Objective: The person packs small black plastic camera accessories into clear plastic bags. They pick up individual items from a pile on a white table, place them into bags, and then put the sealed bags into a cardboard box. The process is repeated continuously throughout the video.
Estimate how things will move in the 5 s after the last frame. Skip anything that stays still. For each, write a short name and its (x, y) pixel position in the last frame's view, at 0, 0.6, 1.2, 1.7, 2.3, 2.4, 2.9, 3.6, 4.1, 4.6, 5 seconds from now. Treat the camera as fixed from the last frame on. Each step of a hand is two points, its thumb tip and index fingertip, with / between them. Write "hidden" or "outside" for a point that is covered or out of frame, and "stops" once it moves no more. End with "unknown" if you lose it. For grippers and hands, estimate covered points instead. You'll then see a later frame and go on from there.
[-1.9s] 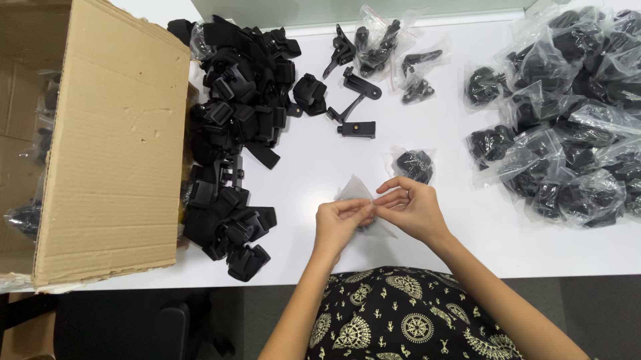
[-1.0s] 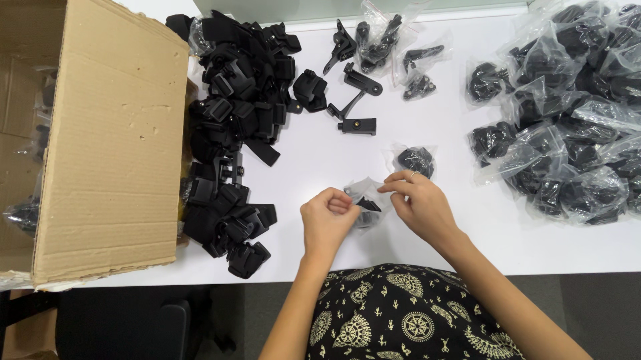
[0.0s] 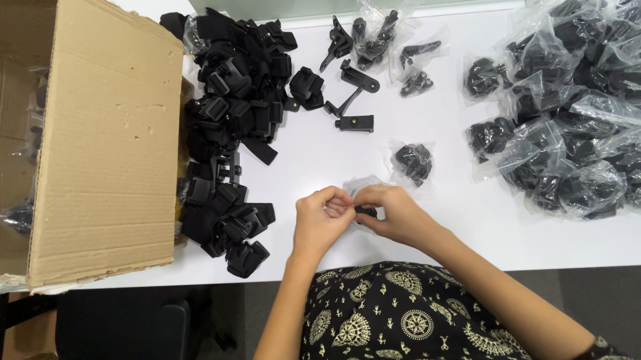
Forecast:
clear plastic bag with black strap mount: (365, 205) (366, 212) (350, 207) (335, 212) (336, 197) (336, 197) (352, 208) (358, 208) stops
left hand: (351, 206)/(351, 200) (320, 194)/(323, 196) (317, 193)/(333, 187) (322, 198)/(335, 195) (309, 196)/(328, 190) (308, 193)/(323, 191) (328, 189)/(323, 167) (326, 207)/(325, 194) (326, 200)/(293, 160) (329, 200)/(329, 190) (326, 199)/(324, 197)
right hand: (362, 221)/(357, 208) (364, 220)/(357, 217) (369, 222)/(361, 214) (378, 210)/(371, 206) (356, 217)/(358, 214) (362, 216)/(365, 210) (372, 229)/(372, 223) (398, 200)/(390, 193) (396, 194)/(400, 181) (395, 194)/(391, 186) (391, 197)/(393, 192)

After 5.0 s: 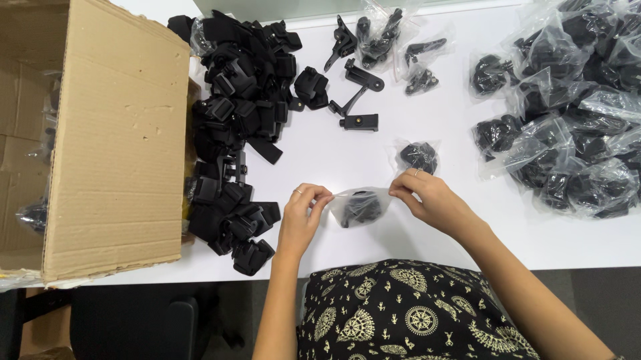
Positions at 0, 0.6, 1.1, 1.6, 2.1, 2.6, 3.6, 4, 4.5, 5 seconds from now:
clear plastic bag with black strap mount: (361, 206) (361, 207) (361, 209) (360, 210) (360, 211) (361, 210) (362, 211) (362, 211) (355, 214) (235, 185)
left hand: (329, 197)/(327, 196) (340, 201)/(335, 199) (341, 203)/(335, 201) (347, 204)/(340, 202) (356, 211)/(350, 208) (358, 211)/(353, 209) (361, 209)/(355, 206) (360, 205)/(339, 211) (347, 213)/(318, 218) (285, 205)/(194, 157)
right hand: (394, 195)/(395, 191) (388, 202)/(391, 193) (387, 200)/(392, 198) (381, 206)/(386, 200) (382, 208)/(383, 203) (377, 211)/(379, 205) (368, 214)/(373, 208) (373, 206)/(379, 200) (357, 213)/(370, 202) (256, 206)/(262, 191)

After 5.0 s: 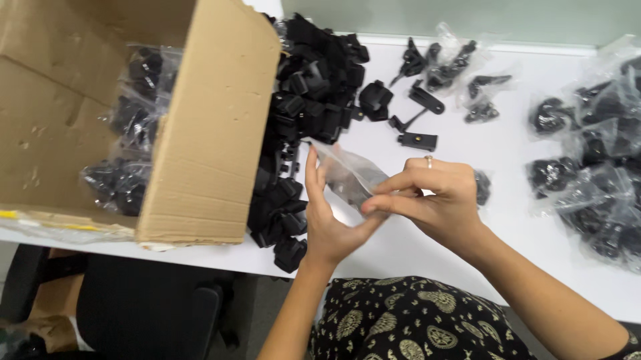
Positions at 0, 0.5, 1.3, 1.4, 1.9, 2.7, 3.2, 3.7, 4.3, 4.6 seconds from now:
clear plastic bag with black strap mount: (351, 180) (84, 101) (166, 174) (166, 174) (168, 175) (121, 177) stops
clear plastic bag with black strap mount: (480, 187) (480, 187) (480, 187) (480, 187) (480, 187) (480, 187) (480, 187) (480, 187) (470, 193) (451, 197)
left hand: (393, 208)/(311, 147) (86, 100)/outside (167, 172)/(144, 144) (168, 171)/(141, 139) (162, 158)/(154, 151) (139, 95)/(118, 69) (427, 202)/(413, 170) (452, 219)/(430, 204) (458, 214)/(455, 214) (449, 204)/(442, 203)
right hand: (373, 204)/(380, 191) (292, 142)/(282, 132) (264, 145)/(249, 131) (261, 146)/(248, 130) (225, 155)/(205, 124) (316, 171)/(307, 141) (442, 225)/(443, 194) (498, 242)/(500, 227) (487, 237)/(490, 220) (461, 228)/(462, 218)

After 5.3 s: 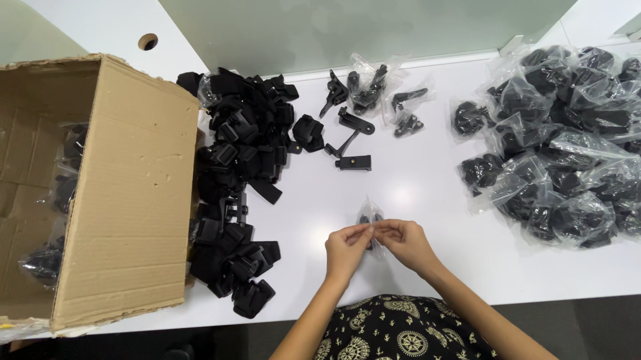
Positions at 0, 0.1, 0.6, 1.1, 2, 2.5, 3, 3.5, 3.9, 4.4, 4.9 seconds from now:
clear plastic bag with black strap mount: (371, 226) (370, 226) (368, 229) (370, 223) (372, 229) (364, 237) (358, 228) (345, 237) (342, 231) (342, 233) (354, 233)
left hand: (372, 229)/(369, 226) (374, 230)/(370, 227) (365, 229)/(364, 227) (354, 230)/(350, 225) (367, 238)/(365, 233) (335, 226)/(344, 232) (325, 224)/(338, 225) (324, 223)/(343, 219) (322, 226)/(343, 220) (306, 221)/(330, 222) (330, 226)/(332, 213)
right hand: (377, 234)/(373, 227) (376, 237)/(372, 228) (377, 236)/(375, 227) (394, 220)/(394, 218) (377, 244)/(376, 239) (375, 239)/(368, 223) (374, 231)/(370, 212) (376, 224)/(369, 220) (349, 275)/(346, 246) (354, 253)/(355, 248) (373, 247)/(361, 244)

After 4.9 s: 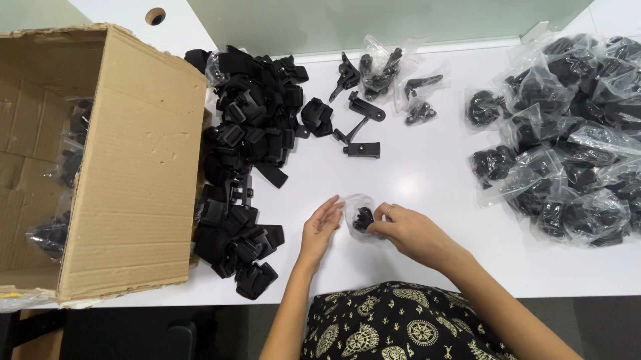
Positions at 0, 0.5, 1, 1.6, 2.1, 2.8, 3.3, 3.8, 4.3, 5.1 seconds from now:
left hand: (338, 211)/(340, 199) (340, 220)/(341, 211) (341, 223)/(341, 218) (344, 219)/(344, 212) (344, 220)/(342, 220) (350, 219)/(347, 218) (355, 221)/(350, 212) (354, 219)/(352, 218) (358, 222)/(356, 219) (364, 224)/(362, 222)
right hand: (383, 234)/(371, 230) (397, 223)/(390, 220) (403, 213)/(406, 202) (396, 214)/(391, 207) (395, 214)/(395, 212) (390, 216)/(390, 212) (389, 215)/(390, 212) (381, 219)/(385, 216) (381, 221)/(384, 217) (379, 224)/(378, 218)

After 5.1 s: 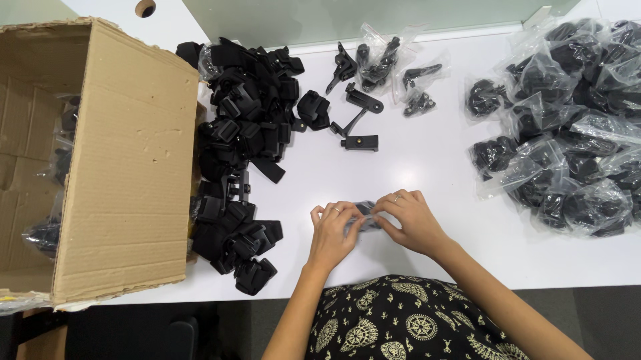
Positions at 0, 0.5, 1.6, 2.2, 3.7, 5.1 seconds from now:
clear plastic bag with black strap mount: (366, 216) (367, 218) (345, 216) (23, 200) (79, 229) (81, 220)
left hand: (363, 221)/(360, 219) (364, 223)/(362, 222) (344, 209)/(318, 203) (146, 218)/(57, 147) (121, 237)/(120, 225) (128, 212)/(130, 205)
right hand: (377, 221)/(377, 215) (373, 223)/(373, 218) (355, 215)/(374, 208) (140, 192)/(129, 183) (147, 210)/(126, 191) (131, 208)/(113, 188)

